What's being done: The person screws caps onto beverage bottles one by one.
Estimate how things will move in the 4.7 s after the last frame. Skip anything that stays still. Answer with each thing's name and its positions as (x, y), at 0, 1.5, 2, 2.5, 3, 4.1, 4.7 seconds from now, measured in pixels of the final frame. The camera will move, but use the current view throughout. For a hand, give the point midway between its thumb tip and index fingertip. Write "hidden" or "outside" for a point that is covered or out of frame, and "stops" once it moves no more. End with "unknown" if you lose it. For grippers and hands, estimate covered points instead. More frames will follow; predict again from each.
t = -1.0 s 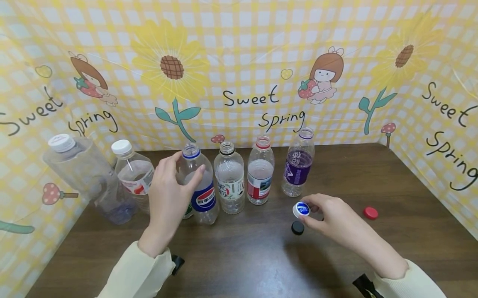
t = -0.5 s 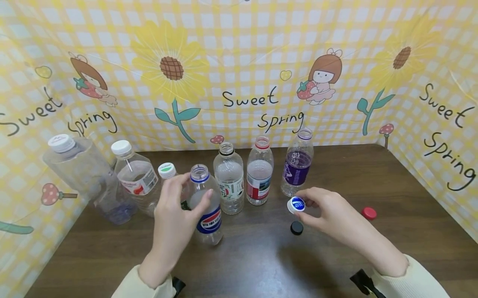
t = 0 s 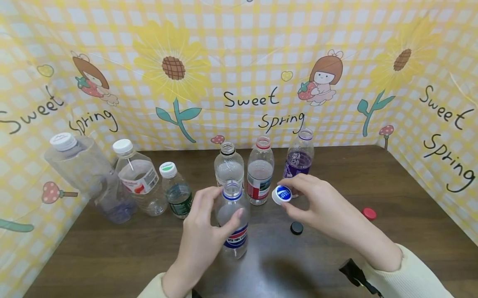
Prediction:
Pepsi bottle with blue label: (234, 222) (253, 227) stops
blue and white bottle cap: (282, 195) (257, 190) stops
left hand: (226, 200) (248, 204) stops
right hand: (271, 195) (248, 190) (245, 193) (244, 190) (245, 191) (244, 192) (242, 194)

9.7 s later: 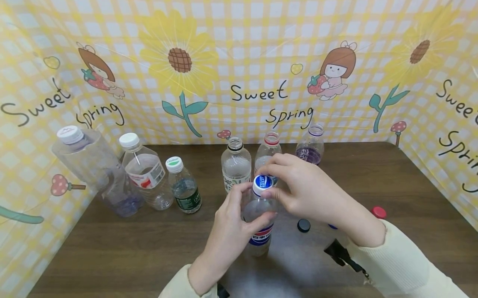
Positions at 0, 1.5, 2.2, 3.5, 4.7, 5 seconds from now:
Pepsi bottle with blue label: (259, 222) (260, 222) (256, 216) (201, 188) (206, 182) (207, 181)
blue and white bottle cap: (263, 184) (262, 184) (255, 181) (187, 152) (196, 149) (197, 148)
left hand: (256, 198) (256, 198) (248, 192) (186, 165) (194, 161) (194, 160)
right hand: (252, 185) (252, 186) (261, 181) (299, 226) (298, 228) (295, 227)

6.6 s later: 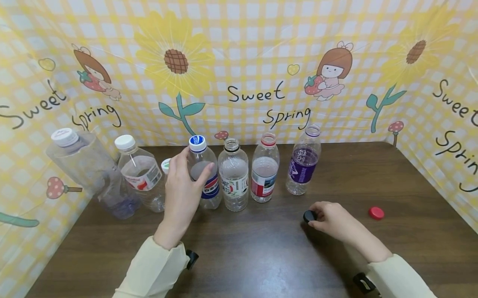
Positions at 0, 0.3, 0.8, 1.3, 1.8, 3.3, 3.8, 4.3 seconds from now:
black bottle cap: (309, 217) (317, 208) (317, 206) (314, 203) (308, 196) (293, 191) (291, 185) (285, 179)
left hand: (193, 156) (193, 156) (193, 156) (193, 155) (191, 154) (229, 164) (230, 164) (233, 167)
right hand: (299, 217) (306, 209) (306, 208) (302, 204) (297, 197) (282, 191) (281, 187) (276, 182)

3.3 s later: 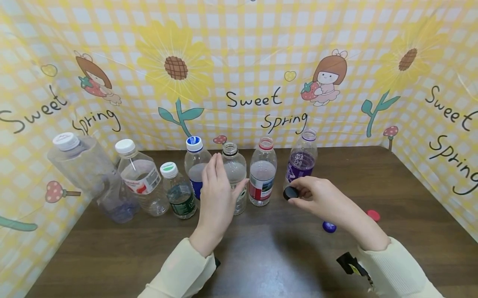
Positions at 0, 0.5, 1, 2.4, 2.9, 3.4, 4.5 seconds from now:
black bottle cap: (291, 194) (289, 187) (282, 182) (264, 172) (261, 179) (260, 182) (260, 183)
clear bottle with white and green label: (235, 179) (236, 180) (239, 182) (255, 212) (259, 217) stops
left hand: (227, 167) (229, 167) (231, 170) (247, 199) (250, 203) stops
right hand: (280, 194) (279, 189) (273, 185) (255, 172) (251, 177) (251, 181) (250, 184)

